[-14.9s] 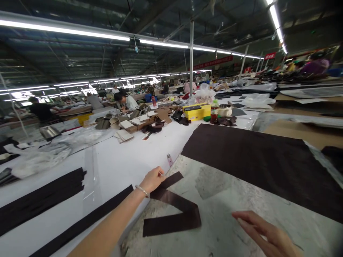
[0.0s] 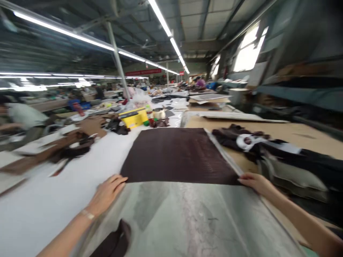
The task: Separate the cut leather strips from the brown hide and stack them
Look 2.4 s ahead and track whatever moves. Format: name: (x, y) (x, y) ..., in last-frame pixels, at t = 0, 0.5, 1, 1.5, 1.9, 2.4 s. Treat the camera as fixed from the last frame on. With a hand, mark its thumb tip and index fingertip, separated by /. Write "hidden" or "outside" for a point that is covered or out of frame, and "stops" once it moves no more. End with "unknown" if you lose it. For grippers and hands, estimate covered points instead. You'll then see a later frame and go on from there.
dark brown leather strip: (114, 241) (114, 241) (138, 222) (125, 228) (112, 246) (136, 222)
left hand: (123, 185)/(128, 181) (116, 188)/(122, 179) (115, 246)/(115, 237) outside/(89, 252) outside/(71, 256) outside

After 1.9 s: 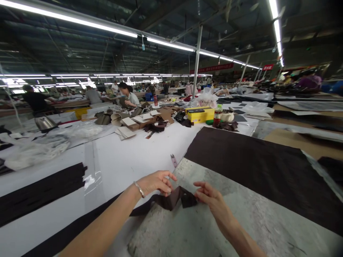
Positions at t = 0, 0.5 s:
dark brown leather strip: (170, 199) (188, 197)
left hand: (172, 193)/(176, 182) (184, 202)/(182, 200)
right hand: (197, 190)/(194, 185) (190, 198)/(185, 189)

